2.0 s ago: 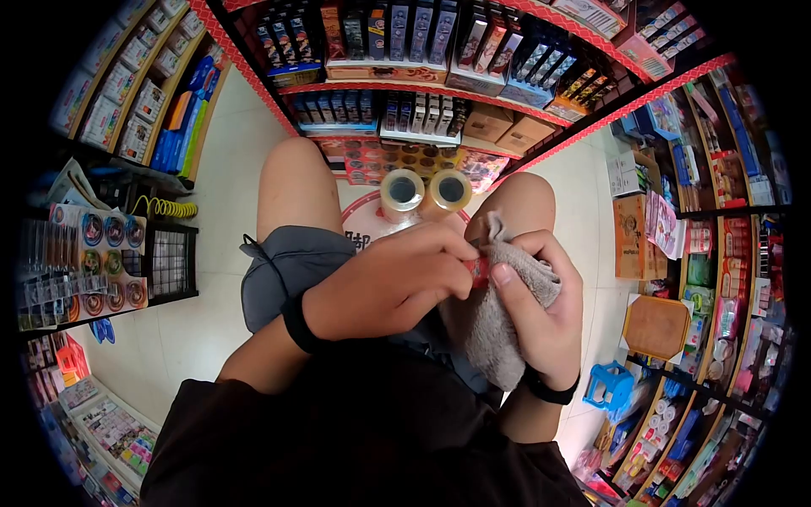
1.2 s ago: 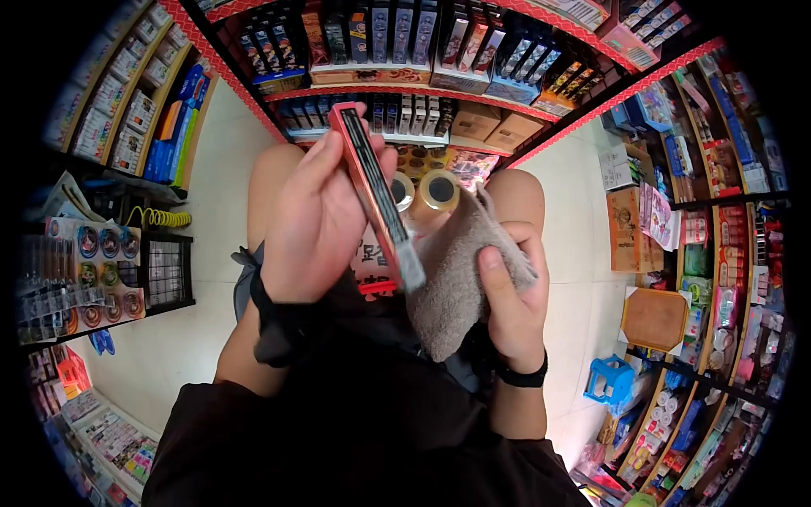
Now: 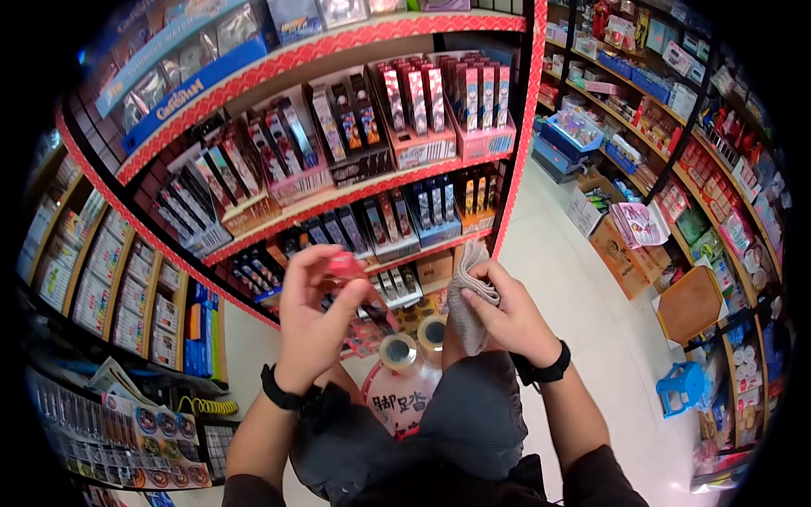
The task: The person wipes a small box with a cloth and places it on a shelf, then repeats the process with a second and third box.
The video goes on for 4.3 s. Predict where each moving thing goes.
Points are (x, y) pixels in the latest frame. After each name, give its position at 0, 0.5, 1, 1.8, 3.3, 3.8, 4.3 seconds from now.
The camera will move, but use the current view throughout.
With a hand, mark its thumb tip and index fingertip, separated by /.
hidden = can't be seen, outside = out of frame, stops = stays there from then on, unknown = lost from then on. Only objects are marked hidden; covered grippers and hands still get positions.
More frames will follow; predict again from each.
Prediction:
gray cloth: (468, 298) (482, 263) (458, 226) (458, 232) (463, 233) (446, 319) (422, 370)
slim red illustrated box: (361, 292) (388, 177) (399, 103) (404, 108) hidden (388, 112) hidden
slim red illustrated box: (416, 99) (416, 99) (416, 99) (416, 99) (422, 98) (375, 323) (423, 405)
left hand: (356, 285)/(335, 248) (380, 157)/(371, 135) (394, 94)/(382, 77) (400, 87)/(396, 71) (418, 98)/(409, 70) (326, 283)/(335, 260) (400, 354)/(415, 340)
right hand: (468, 293)/(471, 282) (465, 217)/(457, 199) (455, 176)/(443, 147) (452, 175)/(440, 142) (456, 182)/(439, 141) (451, 299)/(450, 274) (406, 356)/(411, 339)

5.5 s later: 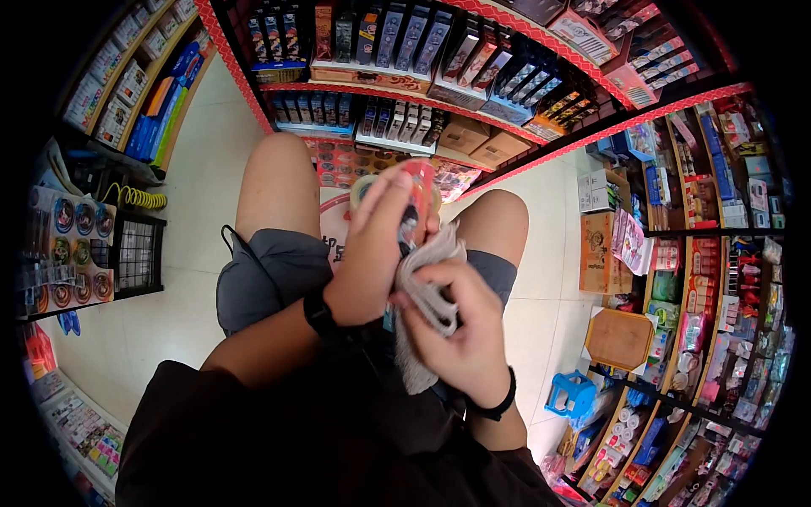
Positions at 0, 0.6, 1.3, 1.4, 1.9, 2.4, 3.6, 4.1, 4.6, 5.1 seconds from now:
gray cloth: (426, 302) (461, 270) (421, 308) (445, 292) (457, 263) (457, 289) (483, 281) (472, 331) (408, 263) (456, 266)
slim red illustrated box: (411, 228) (427, 267) (422, 237) (422, 271) (413, 276) (436, 269) (462, 251) (462, 286) (367, 186) (415, 172)
left hand: (404, 179)/(426, 176) (432, 213)/(454, 204) (414, 192)/(437, 181) (433, 211)/(460, 201) (421, 211)/(442, 192) (433, 214)/(463, 192) (451, 262)/(475, 236) (447, 294)/(464, 284) (336, 136)/(350, 127) (368, 124)/(364, 109)
right hand: (408, 301)/(420, 279) (453, 245)/(470, 234) (415, 293)/(428, 275) (441, 263)/(458, 253) (435, 259)/(453, 241) (445, 276)/(465, 255) (463, 273)/(494, 262) (492, 294)/(507, 274) (391, 279)/(413, 264) (481, 235)/(484, 212)

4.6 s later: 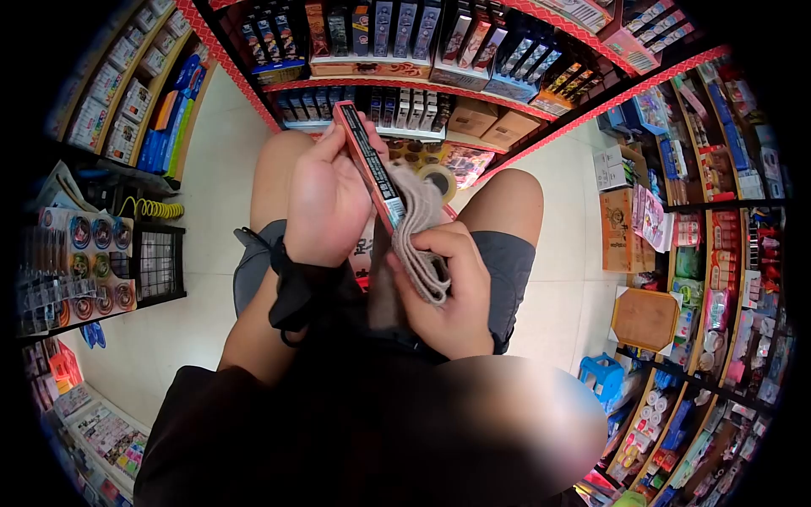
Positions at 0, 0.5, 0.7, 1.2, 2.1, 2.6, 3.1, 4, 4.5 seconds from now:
gray cloth: (416, 241) (468, 243) (520, 244) (588, 119) (580, 93) (579, 105) (576, 103) (585, 55) (604, 19)
slim red illustrated box: (373, 171) (417, 151) (449, 127) outside outside outside outside outside hidden
left hand: (337, 125)/(349, 114) (362, 107)/(359, 94) (414, 70)/(396, 50) unknown
right hand: (400, 258)/(420, 241) (490, 209)/(492, 186) (526, 198)/(527, 170) (598, 65)/(604, 40) (591, 41)/(609, 12) (590, 47)/(610, 17) (585, 50)/(611, 19) outside/(624, 9) outside

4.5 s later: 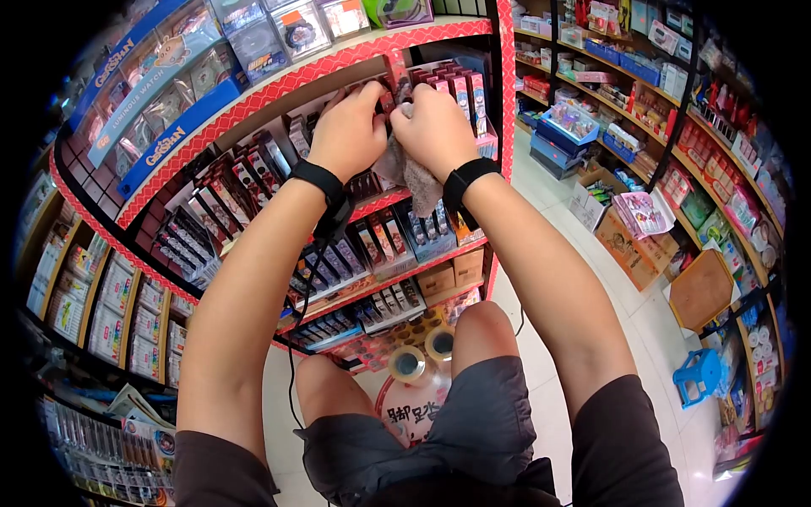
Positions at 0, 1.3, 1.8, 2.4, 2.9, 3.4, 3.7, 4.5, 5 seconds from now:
gray cloth: (413, 175) (451, 432) (377, 416) (379, 448) (404, 408) (389, 437) (392, 401) (396, 443) (396, 432)
slim red illustrated box: (399, 79) (351, 407) (382, 460) (364, 401) (395, 423) (368, 400) (390, 424) (361, 405) (376, 398)
left hand: (381, 115)/(382, 94) (310, 380)/(338, 365) (371, 410)/(387, 391) (349, 383)/(364, 371) (378, 392)/(392, 373) (355, 385)/(368, 369) (382, 397)/(390, 377) (345, 384)/(349, 363) (373, 401)/(368, 375)
right hand: (401, 111)/(416, 109) (461, 394)/(464, 372) (368, 413)/(374, 396) (375, 453)/(372, 440) (389, 400)/(394, 386) (386, 446)/(379, 431) (388, 405)/(385, 393) (388, 443)/(387, 427) (392, 426)/(391, 411)

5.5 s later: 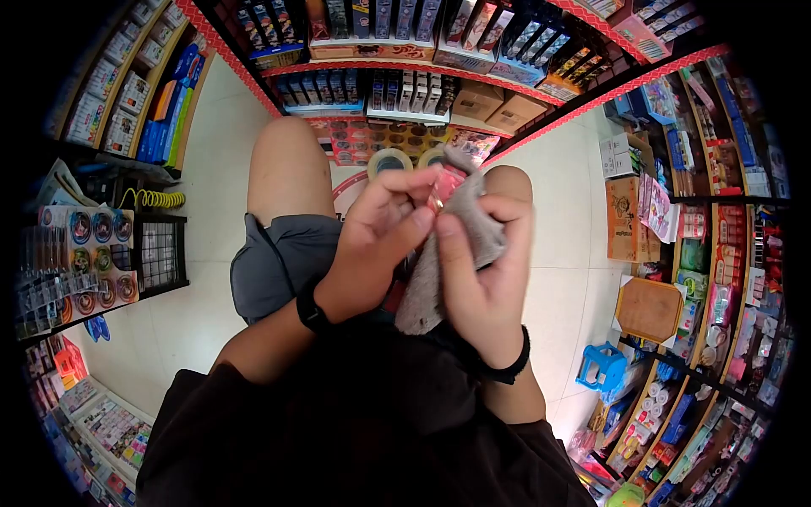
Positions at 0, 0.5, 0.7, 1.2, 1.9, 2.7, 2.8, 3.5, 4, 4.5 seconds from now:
gray cloth: (450, 247) (407, 281) (422, 268) (478, 241) (472, 232) (453, 246) (461, 239) (449, 210) (462, 205) (458, 202)
slim red illustrated box: (431, 215) (402, 190) (428, 188) (458, 227) (441, 232) (386, 180) (375, 169) (410, 188) stops
left hand: (422, 216)/(434, 171) (392, 159)/(395, 129) (408, 182)/(413, 133) (444, 247)/(465, 209) (443, 245)/(458, 212) (374, 148)/(385, 138) (349, 132)/(367, 134) (405, 184)/(425, 178) (416, 189)/(441, 182) (408, 185)/(438, 176)
right hand: (436, 227)/(467, 206) (392, 290)/(405, 266) (405, 270)/(423, 251) (480, 231)/(500, 216) (488, 249)/(488, 202) (476, 238)/(483, 216) (481, 235)/(488, 216) (453, 237)/(472, 188) (456, 237)/(464, 197) (450, 238)/(453, 202)

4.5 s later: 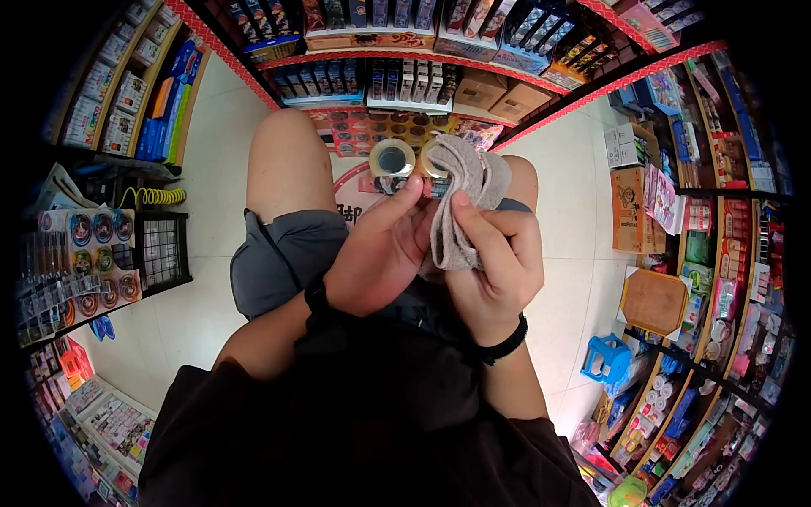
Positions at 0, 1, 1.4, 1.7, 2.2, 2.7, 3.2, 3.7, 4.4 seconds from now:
gray cloth: (461, 196) (553, 221) (611, 143) (613, 63) (617, 47) (613, 57) (624, 81) (607, 156) (609, 323)
slim red illustrated box: (411, 186) (488, 79) (672, 14) hidden hidden hidden hidden hidden hidden
left hand: (408, 178)/(440, 168) (525, 94)/(509, 32) unknown
right hand: (452, 234)/(455, 197) (575, 213)/(580, 179) (633, 92)/(638, 63) (638, 22)/(635, 5) (642, 19)/outside (636, 14)/outside (637, 43)/(638, 9) (620, 130)/(614, 105) (615, 313)/(634, 273)

